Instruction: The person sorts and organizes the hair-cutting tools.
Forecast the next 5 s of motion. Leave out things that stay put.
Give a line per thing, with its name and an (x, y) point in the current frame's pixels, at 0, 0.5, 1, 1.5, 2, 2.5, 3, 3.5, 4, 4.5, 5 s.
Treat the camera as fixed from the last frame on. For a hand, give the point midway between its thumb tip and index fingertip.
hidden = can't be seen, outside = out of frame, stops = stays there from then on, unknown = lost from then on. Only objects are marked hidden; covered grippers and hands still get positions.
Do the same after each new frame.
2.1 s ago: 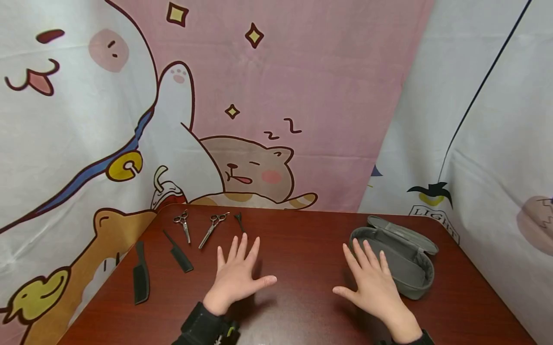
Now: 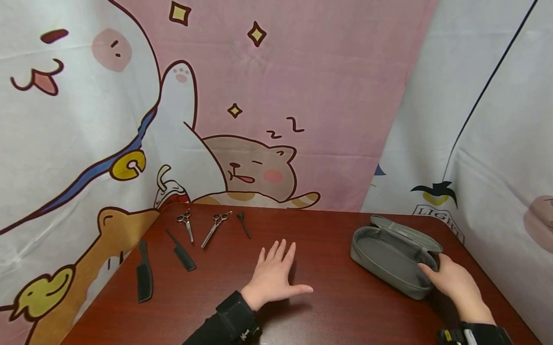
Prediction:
gray zippered tool case: (397, 257) (394, 256) (390, 256) (387, 255) (363, 248) (335, 242) (315, 246) (303, 251) (300, 253) stops

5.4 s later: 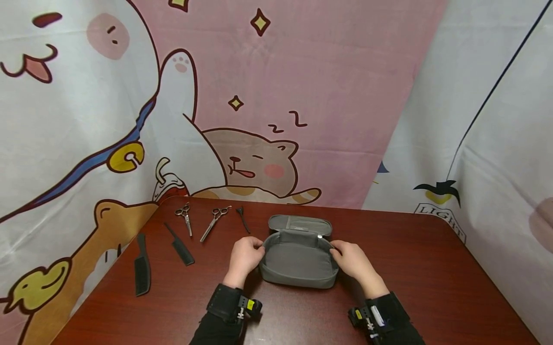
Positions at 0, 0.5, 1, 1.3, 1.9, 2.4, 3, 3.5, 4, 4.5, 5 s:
long silver hair scissors: (213, 221) (213, 221) (213, 221) (213, 221) (213, 221) (213, 221) (220, 212) (220, 212) (221, 212) (224, 213) (233, 207)
left hand: (266, 248) (256, 232) (233, 221) (228, 219) (222, 220) (220, 220) (217, 222) (216, 220) (219, 223) (225, 222) (235, 211)

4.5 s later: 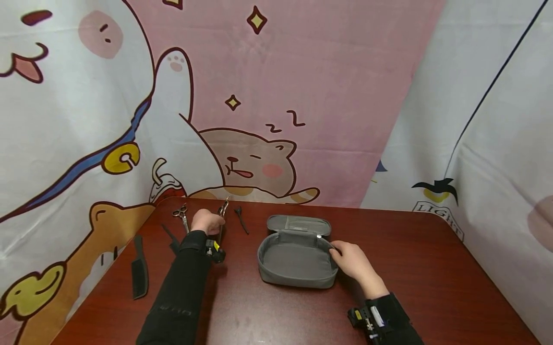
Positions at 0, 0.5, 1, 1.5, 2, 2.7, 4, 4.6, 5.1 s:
long silver hair scissors: (222, 217) (231, 210) (247, 204) (262, 203) (276, 209) (282, 213) (295, 213) (301, 216) (295, 227)
left hand: (223, 223) (234, 211) (250, 207) (266, 208) (280, 214) (287, 219) (296, 221) (277, 209) (276, 208)
right hand: (333, 250) (333, 245) (322, 232) (303, 232) (294, 234) (294, 238) (305, 238) (314, 239) (312, 247)

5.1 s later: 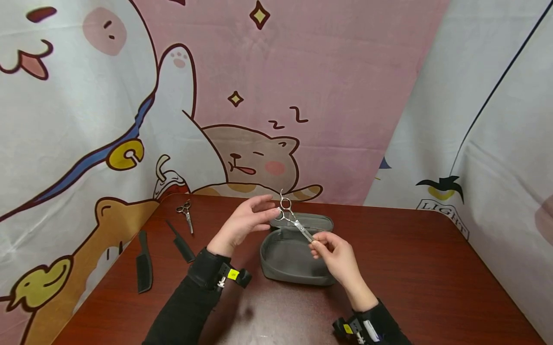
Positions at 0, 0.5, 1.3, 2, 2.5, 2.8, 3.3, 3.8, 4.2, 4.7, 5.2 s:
long silver hair scissors: (296, 223) (292, 229) (290, 234) (289, 237) (286, 234) (282, 234) (274, 235) (264, 232) (262, 232) (261, 229) (263, 225)
left hand: (278, 205) (279, 210) (278, 223) (275, 227) (270, 226) (265, 226) (255, 228) (245, 228) (242, 227) (243, 225) (247, 220)
right hand: (315, 244) (312, 249) (313, 252) (313, 252) (314, 243) (320, 238) (332, 228) (341, 223) (341, 220) (339, 221) (333, 226)

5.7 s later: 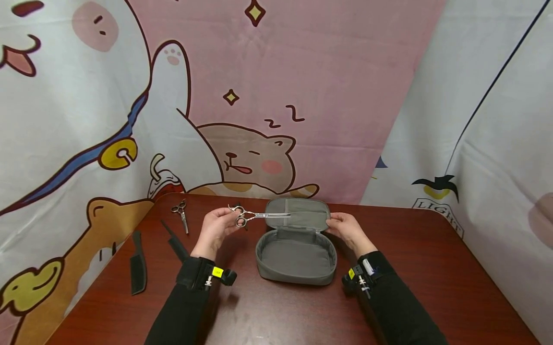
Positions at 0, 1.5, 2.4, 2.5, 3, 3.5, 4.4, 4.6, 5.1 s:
long silver hair scissors: (259, 216) (257, 203) (263, 203) (263, 203) (268, 202) (272, 202) (281, 202) (283, 203) (288, 205)
left hand: (240, 214) (239, 203) (247, 202) (247, 202) (250, 202) (255, 201) (265, 201) (267, 201) (276, 202)

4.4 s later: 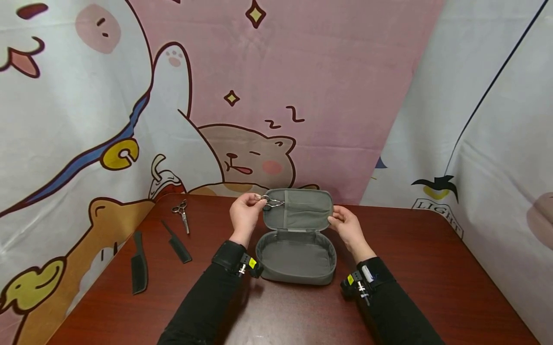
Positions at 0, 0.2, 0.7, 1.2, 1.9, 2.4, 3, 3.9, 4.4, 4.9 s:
left hand: (265, 201) (268, 201) (276, 202) (278, 201) (275, 205) (272, 217) (270, 231) (265, 247) (261, 249) (261, 250)

